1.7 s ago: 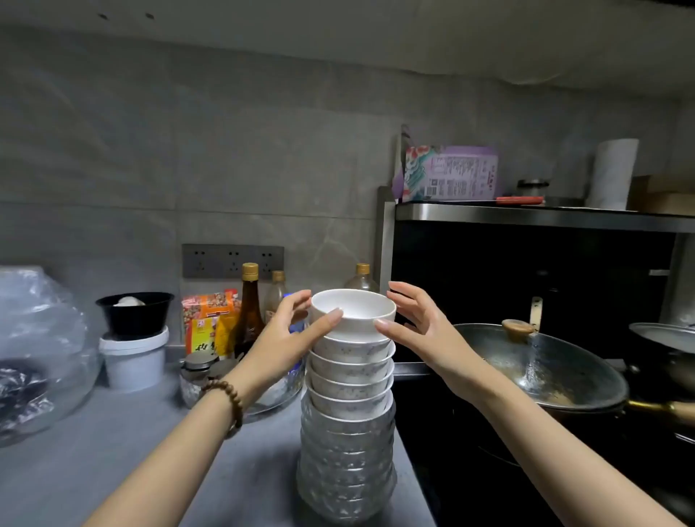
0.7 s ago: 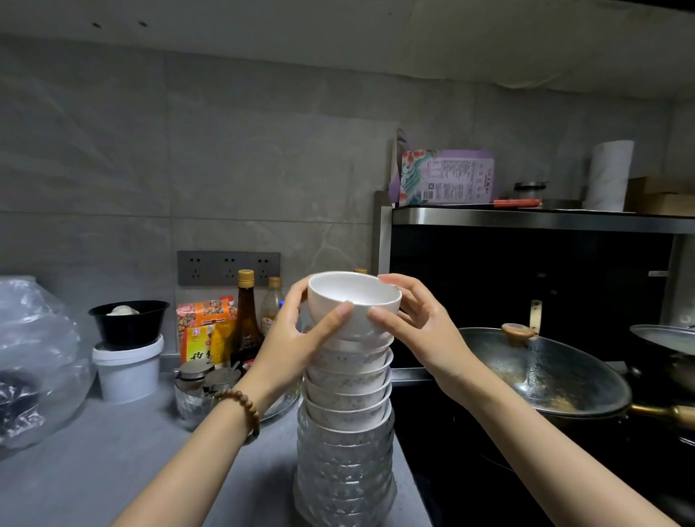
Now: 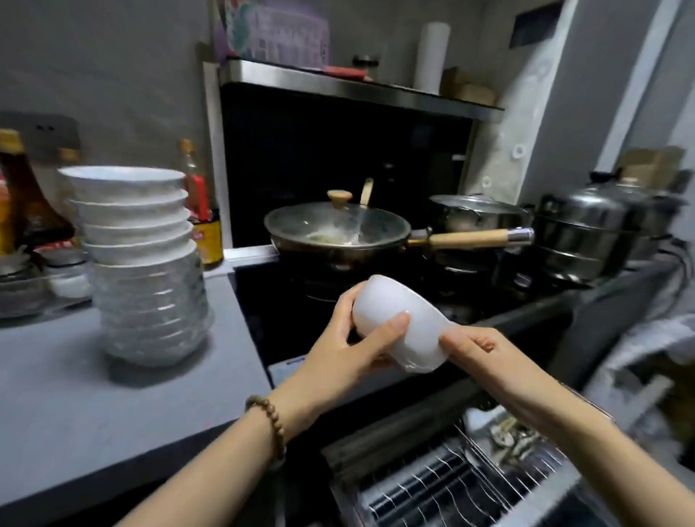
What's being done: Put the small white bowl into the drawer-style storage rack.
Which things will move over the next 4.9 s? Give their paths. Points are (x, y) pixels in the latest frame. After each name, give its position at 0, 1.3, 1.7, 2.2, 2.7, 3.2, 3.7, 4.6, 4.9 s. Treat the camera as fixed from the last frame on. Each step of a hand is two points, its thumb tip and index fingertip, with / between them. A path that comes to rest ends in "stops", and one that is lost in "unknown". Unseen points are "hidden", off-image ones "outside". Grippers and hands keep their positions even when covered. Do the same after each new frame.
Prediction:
plain small white bowl: (402, 324) (434, 476) (435, 474) (442, 461) (447, 453) stops
small white patterned bowl: (125, 185) (125, 185) (125, 185) (125, 185) (125, 185) (125, 185) (125, 185) (127, 182) (109, 130)
left hand: (411, 321)/(385, 278) (439, 433)/(436, 452) (440, 434)/(430, 440) (456, 428)/(439, 423) (488, 336)/(468, 312) (273, 139)/(258, 103) (87, 149)/(79, 141) (109, 174)/(111, 165) (99, 115)/(94, 97)
right hand: (442, 337)/(409, 349) (449, 448)/(447, 453) (449, 447)/(457, 449) (488, 423)/(487, 417) (531, 343)/(524, 315) (337, 177)/(338, 142) (160, 174)/(180, 137) (142, 187)/(152, 173) (135, 121)/(159, 143)

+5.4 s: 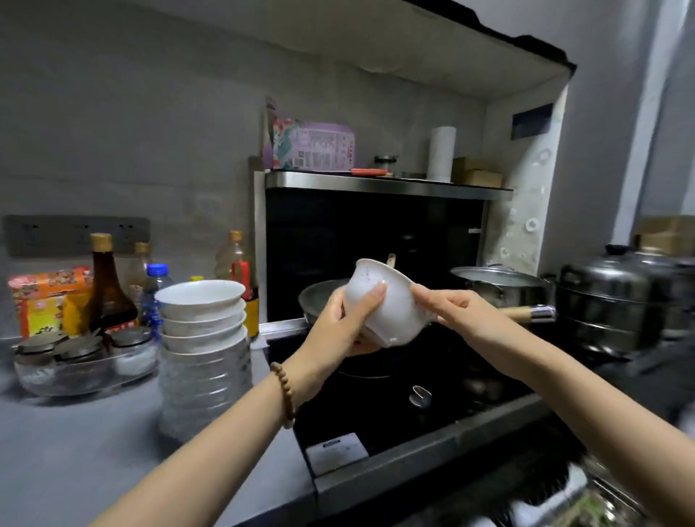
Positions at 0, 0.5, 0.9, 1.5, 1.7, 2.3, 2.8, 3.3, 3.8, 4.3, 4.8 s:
small white patterned bowl: (388, 303) (521, 490) outside outside outside outside outside stops
left hand: (384, 288)/(384, 283) (536, 466)/(527, 487) outside outside outside outside (510, 518)/(488, 499) (499, 373)/(469, 337) (302, 262)/(287, 234) (187, 292)/(174, 270) (196, 306)/(193, 290)
right hand: (415, 290)/(391, 314) (548, 487)/(535, 503) outside outside outside outside (546, 502)/(542, 495) (537, 386)/(529, 351) (350, 286)/(353, 254) (229, 299)/(242, 267) (214, 310)/(228, 291)

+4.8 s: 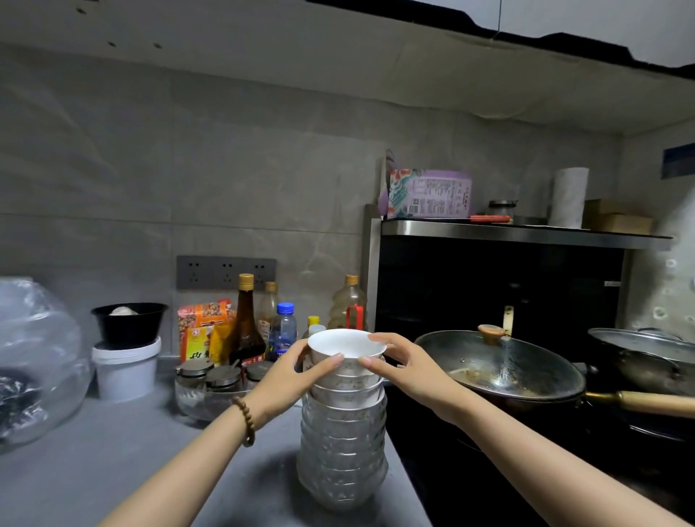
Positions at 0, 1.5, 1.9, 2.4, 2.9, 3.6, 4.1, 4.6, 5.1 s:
small white patterned bowl: (346, 351) outside outside outside outside outside outside stops
left hand: (339, 355)/(329, 335) outside outside outside outside outside outside (601, 395)/(558, 338) (379, 354)/(346, 316)
right hand: (358, 361)/(363, 340) outside outside outside outside outside outside (661, 434)/(648, 371) (431, 371)/(439, 326)

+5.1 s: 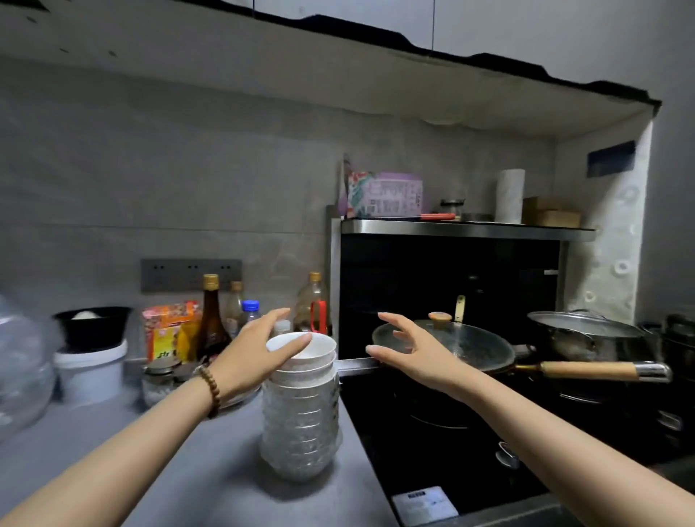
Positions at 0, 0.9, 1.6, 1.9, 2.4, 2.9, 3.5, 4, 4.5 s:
small white patterned bowl: (303, 350) (297, 346) (404, 342) (532, 430) outside outside outside outside outside
left hand: (316, 333)/(295, 306) (290, 350)/(284, 332) (402, 339)/(385, 309) (520, 414)/(503, 398) outside outside outside outside outside
right hand: (366, 347)/(377, 310) (307, 355)/(314, 336) (435, 334)/(426, 352) (557, 421)/(541, 427) outside outside outside outside outside

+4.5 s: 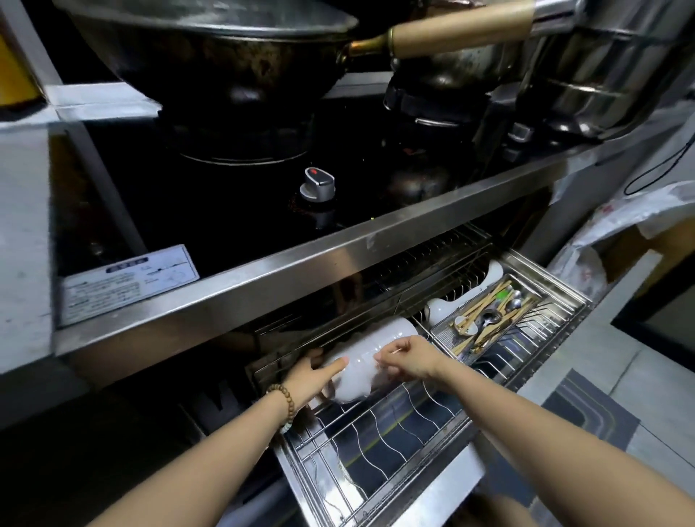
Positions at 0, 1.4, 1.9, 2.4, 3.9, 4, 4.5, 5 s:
small white patterned bowl: outside outside outside outside (385, 351) (388, 366) (329, 380) (331, 381)

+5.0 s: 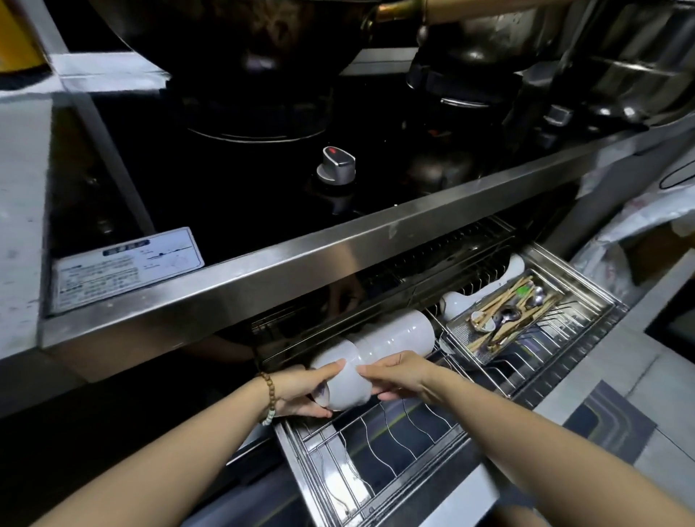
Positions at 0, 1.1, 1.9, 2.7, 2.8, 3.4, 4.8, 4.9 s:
small white patterned bowl: (341, 376) (339, 377) (317, 417) stops
left hand: (346, 364)/(337, 386) (344, 372)/(328, 386) (379, 347)/(355, 316) unknown
right hand: (355, 367)/(357, 375) (352, 375)/(365, 385) (436, 343)/(439, 326) unknown

